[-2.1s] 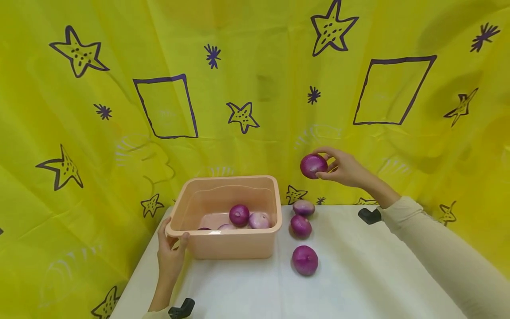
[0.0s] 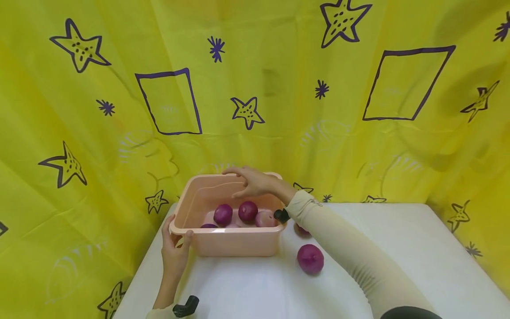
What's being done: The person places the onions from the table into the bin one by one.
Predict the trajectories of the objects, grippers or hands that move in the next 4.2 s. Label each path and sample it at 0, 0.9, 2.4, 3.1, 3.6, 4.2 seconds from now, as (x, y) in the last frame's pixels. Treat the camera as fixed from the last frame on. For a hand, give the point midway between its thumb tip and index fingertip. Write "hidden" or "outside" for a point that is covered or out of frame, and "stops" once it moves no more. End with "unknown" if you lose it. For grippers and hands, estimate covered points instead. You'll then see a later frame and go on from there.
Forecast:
purple onion: (300, 231) (300, 231) (308, 226) (309, 227) (319, 219) (325, 184)
right hand: (231, 186) (275, 179) (309, 227) (309, 229) (318, 220) (325, 186)

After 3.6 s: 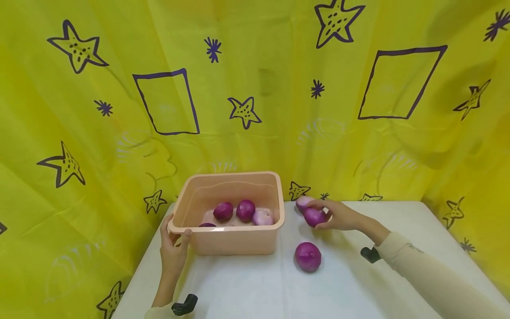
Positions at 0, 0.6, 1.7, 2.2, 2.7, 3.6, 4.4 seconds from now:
purple onion: (316, 216) (321, 182) (309, 161) (271, 163) (237, 175) (229, 183) (239, 218)
right hand: (315, 218) (322, 185) (308, 165) (270, 166) (236, 178) (226, 187) (231, 182)

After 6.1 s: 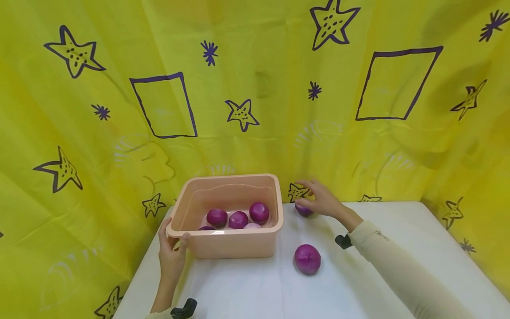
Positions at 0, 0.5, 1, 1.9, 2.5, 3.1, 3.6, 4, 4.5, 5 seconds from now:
pale purple and white onion: (304, 207) (307, 207) (310, 209) (309, 210) (310, 210) (316, 184) (320, 161) (316, 162) (284, 166) (247, 176)
right hand: (300, 193) (309, 207) (310, 209) (310, 209) (310, 209) (317, 187) (321, 165) (317, 165) (285, 169) (247, 179)

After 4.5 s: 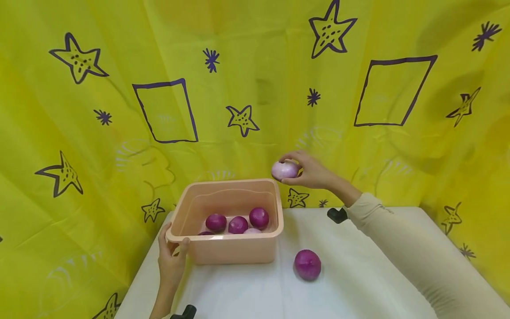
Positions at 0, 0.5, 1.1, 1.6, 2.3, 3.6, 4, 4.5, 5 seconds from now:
pale purple and white onion: (284, 170) (247, 180) (233, 188) (239, 208) stops
right hand: (285, 173) (247, 183) (232, 191) (232, 185) (240, 184) (301, 213) (308, 241) (312, 264) (311, 263)

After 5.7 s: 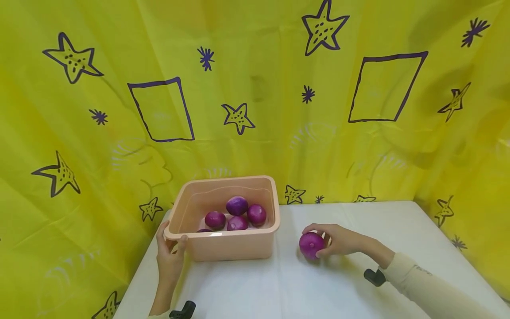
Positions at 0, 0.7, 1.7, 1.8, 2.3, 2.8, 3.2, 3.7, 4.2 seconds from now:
large purple onion: (312, 245) (322, 191) (314, 171) (309, 170) (268, 174) (235, 179) (224, 184) (223, 186) (212, 224)
right hand: (314, 246) (326, 192) (316, 172) (311, 172) (270, 175) (235, 181) (224, 185) stops

